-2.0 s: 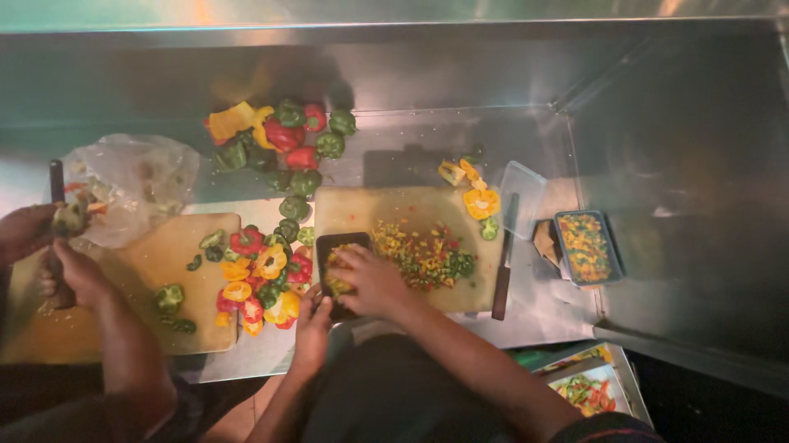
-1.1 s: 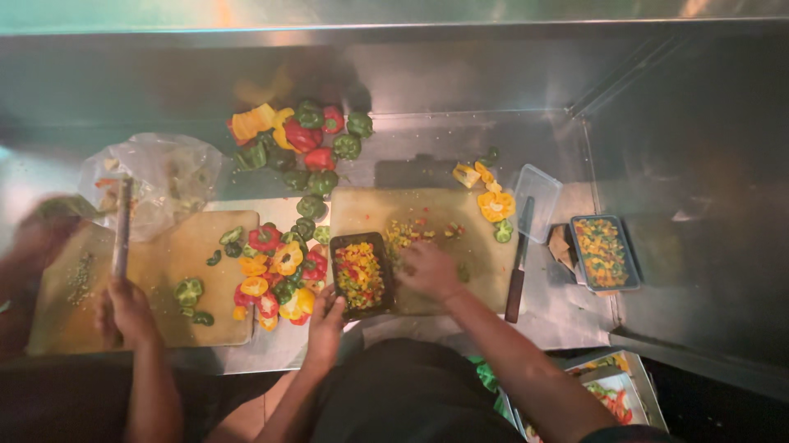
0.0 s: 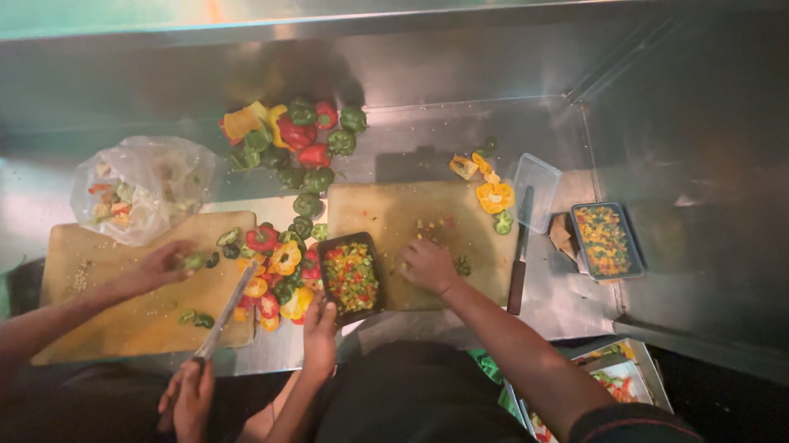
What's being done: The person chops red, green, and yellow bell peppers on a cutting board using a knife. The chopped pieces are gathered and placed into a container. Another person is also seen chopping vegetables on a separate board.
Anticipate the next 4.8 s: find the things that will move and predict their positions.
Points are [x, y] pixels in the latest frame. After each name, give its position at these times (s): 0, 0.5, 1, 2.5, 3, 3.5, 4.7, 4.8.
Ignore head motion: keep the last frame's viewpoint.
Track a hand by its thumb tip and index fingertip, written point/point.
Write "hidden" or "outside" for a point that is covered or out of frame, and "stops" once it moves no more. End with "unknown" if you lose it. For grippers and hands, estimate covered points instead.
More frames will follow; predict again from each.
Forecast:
black rectangular plastic container: [351, 277] [349, 275] [340, 282] [322, 303] [321, 317] [327, 314] [346, 302] [350, 303]
pile of diced mixed peppers: [427, 252] [428, 255] [396, 258] [398, 264] [396, 260] [378, 256] [346, 303] [350, 303]
left hand: [328, 305]/[325, 289] [327, 307]/[324, 290] [321, 314]/[322, 300] [312, 347]/[305, 321] [311, 360]/[301, 333] [319, 354]/[307, 331] [339, 328]/[330, 307] [342, 330]/[334, 308]
right hand: [399, 266]/[400, 258] [426, 276]/[457, 241] [404, 279]/[403, 254] [393, 293]/[429, 241] [380, 240]/[384, 212] [368, 258]/[360, 239] [398, 278]/[399, 271] [415, 271]/[416, 268]

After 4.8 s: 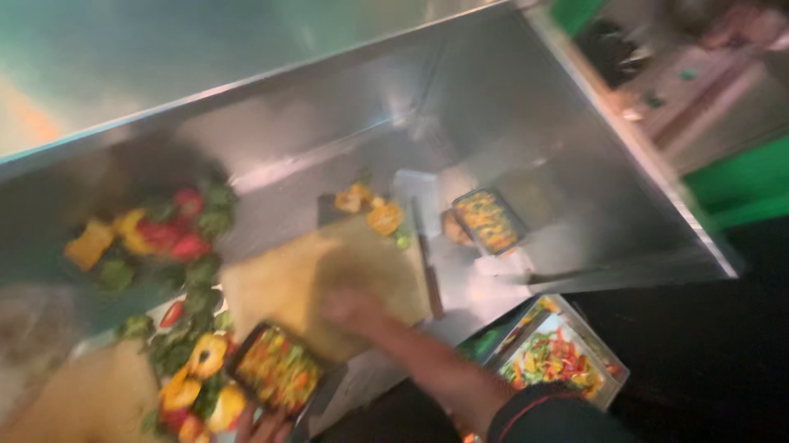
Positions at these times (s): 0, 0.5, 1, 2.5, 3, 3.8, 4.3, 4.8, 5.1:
black rectangular plastic container: [279, 368] [287, 347] [279, 352] [293, 336] [317, 335] [278, 349] [184, 385] [266, 334] [295, 321]
pile of diced mixed peppers: [279, 368] [286, 349] [280, 352] [294, 335] [302, 340] [279, 348] [185, 385] [268, 334] [293, 323]
left hand: [278, 400]/[263, 381] [282, 374]/[281, 372] [258, 385]/[260, 392] [256, 354]/[241, 352] [282, 358]/[277, 356] [249, 402]/[247, 409] outside [253, 380]/[249, 389] [283, 357]/[275, 363]
right hand: [335, 309]/[335, 306] [283, 324]/[288, 317] [348, 298]/[366, 263] [369, 314]/[358, 301] [313, 346]/[304, 333] [357, 313]/[370, 284] [281, 353]/[274, 333] [381, 291]/[379, 286] [319, 314]/[319, 304]

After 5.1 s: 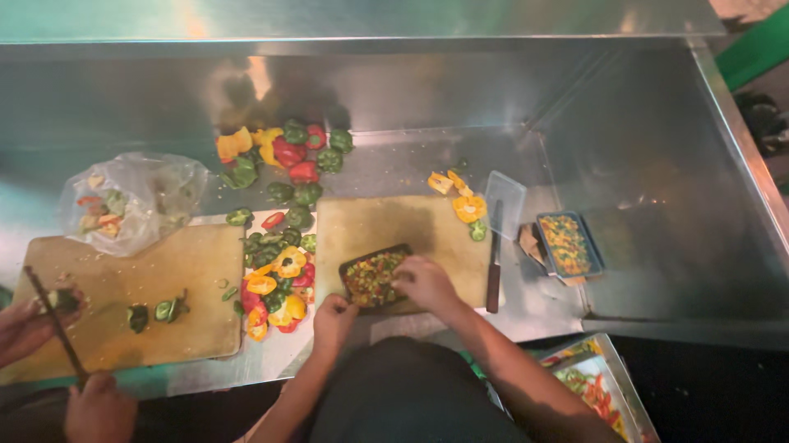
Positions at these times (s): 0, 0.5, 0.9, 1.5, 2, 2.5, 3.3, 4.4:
black rectangular plastic container: [377, 278] [394, 280] [401, 275] [386, 284] [419, 280] [413, 282] [413, 282] [423, 277]
lidded black container of diced peppers: [568, 244] [568, 244] [587, 251] [444, 284] hidden hidden hidden hidden
clear plastic lid: [504, 206] [504, 206] [504, 206] [504, 206] [504, 206] [490, 195] [496, 202] [421, 277]
pile of diced mixed peppers: [375, 279] [403, 279] [410, 274] [394, 284] [428, 277] [424, 288] stops
left hand: [355, 307]/[347, 310] [358, 301]/[354, 305] [362, 301]/[359, 303] [344, 307]/[337, 312] [379, 301]/[374, 303] [357, 305]/[355, 306] [350, 294]/[349, 295] [389, 284]/[378, 262]
right hand: [403, 279]/[404, 270] [577, 253]/[578, 265] [591, 267]/[586, 267] [468, 284]/[469, 280] [530, 213]/[541, 215] [498, 202]/[517, 213] [491, 213]/[515, 209] [442, 309]/[446, 282]

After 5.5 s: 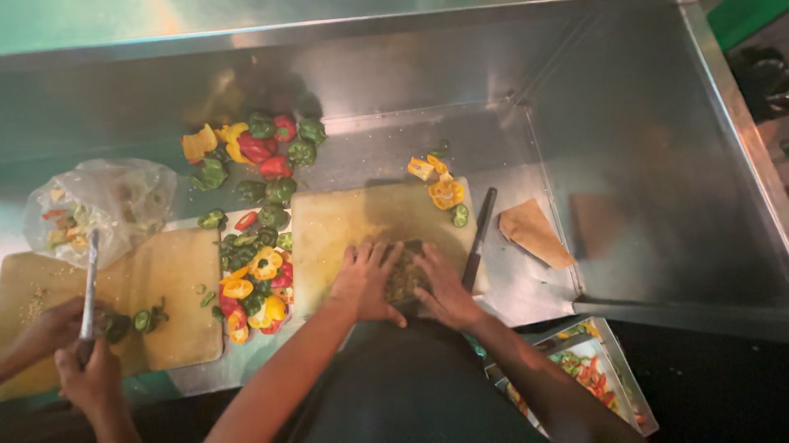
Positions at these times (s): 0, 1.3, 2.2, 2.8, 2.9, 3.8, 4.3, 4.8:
black rectangular plastic container: [407, 278] [390, 271] [375, 281] [393, 291] [394, 289] [388, 232] [381, 118] [381, 118]
clear plastic lid: [407, 277] [388, 274] [373, 281] [392, 291] [393, 289] [387, 230] [381, 116] [381, 116]
pile of diced mixed peppers: [407, 278] [407, 278] [407, 278] [407, 278] [407, 278] [387, 232] [381, 119] [381, 119]
left hand: [403, 330]/[398, 244] [376, 251]/[364, 257] [369, 304]/[348, 283] [400, 327]/[367, 256] [392, 312]/[358, 256] [353, 212]/[355, 230] [342, 155]/[332, 158] [324, 303]/[302, 290]
right hand: [421, 290]/[423, 264] [389, 284]/[388, 237] [380, 298]/[377, 247] [393, 293]/[393, 253] [402, 280]/[409, 241] [416, 211]/[417, 210] [450, 154]/[456, 150] [472, 281]/[496, 278]

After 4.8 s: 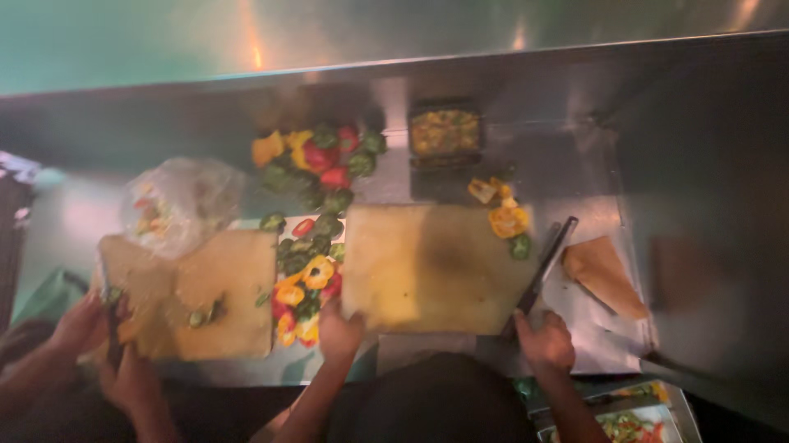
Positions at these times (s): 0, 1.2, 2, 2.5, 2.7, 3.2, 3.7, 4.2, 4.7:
long knife with dark brown handle: [541, 277] [472, 298] [475, 298] [467, 309] [466, 308] [447, 295] [439, 298] [445, 294] [447, 301]
small red bell pepper: [334, 178] [334, 178] [334, 178] [341, 172] [344, 169] [422, 293] stops
left hand: [359, 310]/[340, 293] [320, 278]/[310, 272] [332, 220]/[309, 202] [348, 164]/[335, 153] [350, 164]/[333, 154] [427, 313]/[417, 283] [431, 315]/[431, 287] stops
right hand: [518, 313]/[546, 313] [469, 342]/[486, 334] [493, 341]/[503, 331] [479, 340]/[495, 321] [478, 350]/[491, 342] [465, 344]/[474, 337] [460, 346]/[466, 340] [461, 335]/[456, 343] [460, 341]/[472, 337]

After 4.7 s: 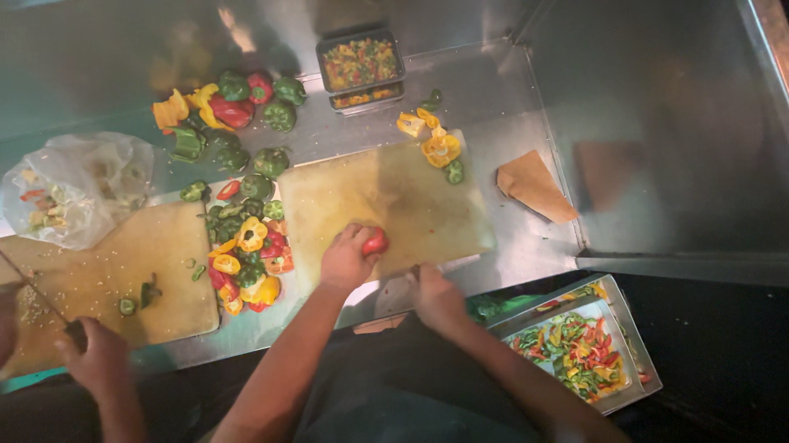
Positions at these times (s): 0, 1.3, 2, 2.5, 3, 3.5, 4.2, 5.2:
long knife with dark brown handle: [393, 242] [393, 242] [385, 241] [398, 248] [377, 266] [375, 232] [352, 215] [393, 205]
small red bell pepper: [374, 241] [377, 250] [380, 250] [360, 251] [365, 258] [345, 229] [332, 205] [352, 187]
left hand: [376, 259]/[373, 232] [382, 265]/[376, 233] [380, 264]/[381, 242] [368, 265]/[349, 250] [370, 277]/[350, 259] [324, 238]/[342, 220] [315, 210]/[343, 196] [348, 179]/[358, 183]
right hand: [411, 278]/[422, 272] [410, 289]/[421, 284] [401, 287]/[412, 287] [413, 294]/[421, 290] [401, 307]/[411, 300] [404, 283]/[410, 280] [380, 270]/[384, 253] [423, 252]/[428, 242]

